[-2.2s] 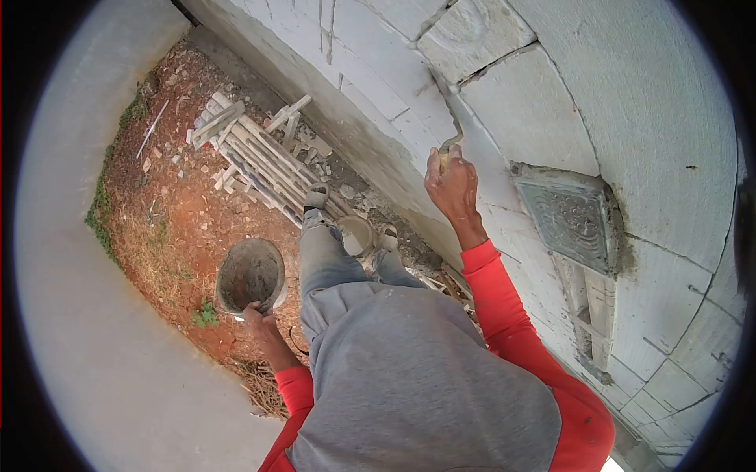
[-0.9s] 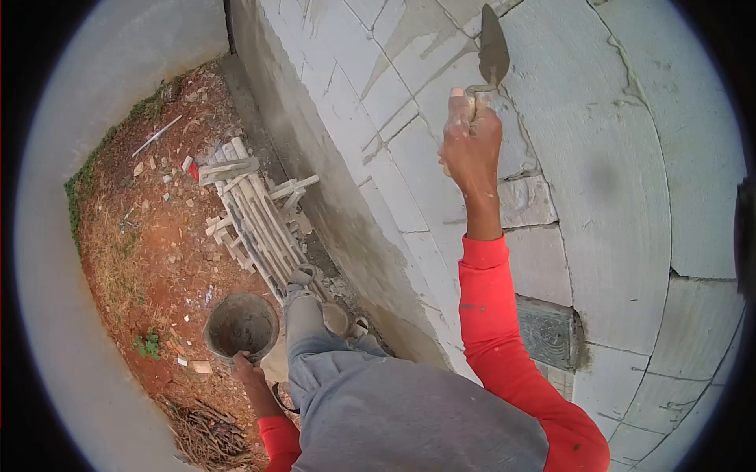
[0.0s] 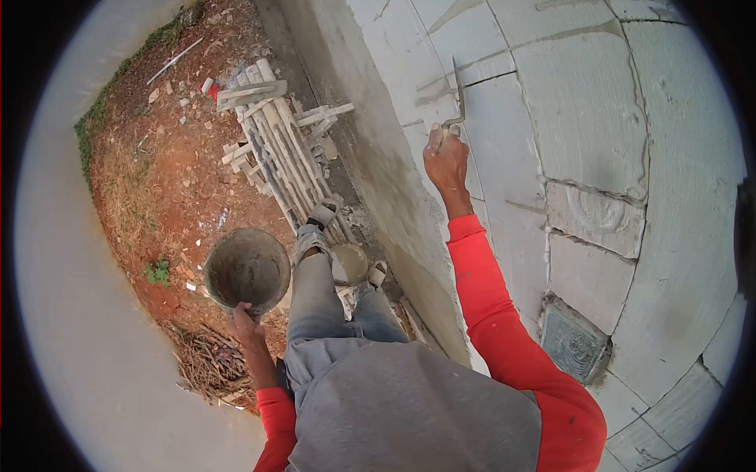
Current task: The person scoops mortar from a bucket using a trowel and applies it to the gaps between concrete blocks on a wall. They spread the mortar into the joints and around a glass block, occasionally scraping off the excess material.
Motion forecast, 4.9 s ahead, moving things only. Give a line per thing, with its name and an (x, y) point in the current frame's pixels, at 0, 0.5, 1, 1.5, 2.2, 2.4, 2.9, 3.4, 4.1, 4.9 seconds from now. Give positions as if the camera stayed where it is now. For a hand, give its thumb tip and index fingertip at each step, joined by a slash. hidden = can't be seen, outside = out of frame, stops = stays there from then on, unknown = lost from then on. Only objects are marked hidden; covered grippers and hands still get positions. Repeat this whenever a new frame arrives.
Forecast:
pointed trowel with wooden handle: (458, 111) (425, 124) (440, 114) (444, 131) (414, 65) (396, 54) (587, 13) hidden (471, 0) (737, 280)
dark round mortar bucket: (247, 271) (246, 266) (253, 252) (259, 247) (258, 239) (253, 246) (253, 239) (263, 206) (239, 263) (263, 221)
left hand: (247, 303)/(239, 298) (244, 298)/(239, 295) (250, 286)/(242, 279) (253, 280)/(244, 272) (251, 272)/(243, 264) (248, 278)/(239, 269) (248, 273)/(236, 257) (254, 243)/(247, 236) (236, 291)/(229, 281) (252, 251)/(253, 242)
right hand: (430, 134)/(440, 141) (409, 137)/(418, 144) (417, 127)/(421, 139) (424, 146)/(429, 156) (393, 84)/(400, 92) (375, 71)/(384, 75) (543, 7)/(528, 38) unknown

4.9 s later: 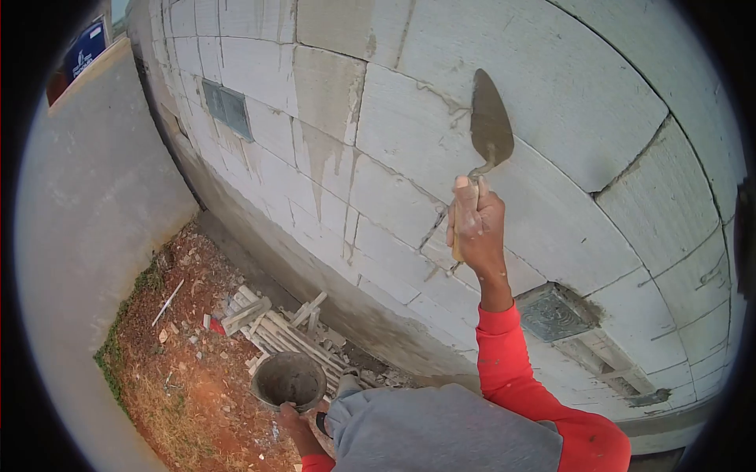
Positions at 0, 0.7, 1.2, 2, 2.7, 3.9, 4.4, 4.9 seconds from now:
pointed trowel with wooden handle: (489, 153) (442, 180) (555, 21) outside (572, 4) outside (413, 250) (526, 229)
dark round mortar bucket: (289, 382) (298, 407) (298, 406) (310, 419) (313, 415) (313, 427) (310, 430) (304, 402)
left hand: (290, 403)/(290, 399) (288, 389)/(287, 386) (290, 382)/(288, 378) (294, 387)/(292, 383) (292, 391)/(291, 388) (295, 414)/(294, 411) (311, 445)/(310, 441) (299, 420)/(295, 417)
right hand: (457, 181)/(455, 204) (410, 210)/(415, 225) (553, 27)/(518, 43) outside (545, 8)/(542, 45) outside (400, 261)/(413, 273) (510, 262)/(514, 257)

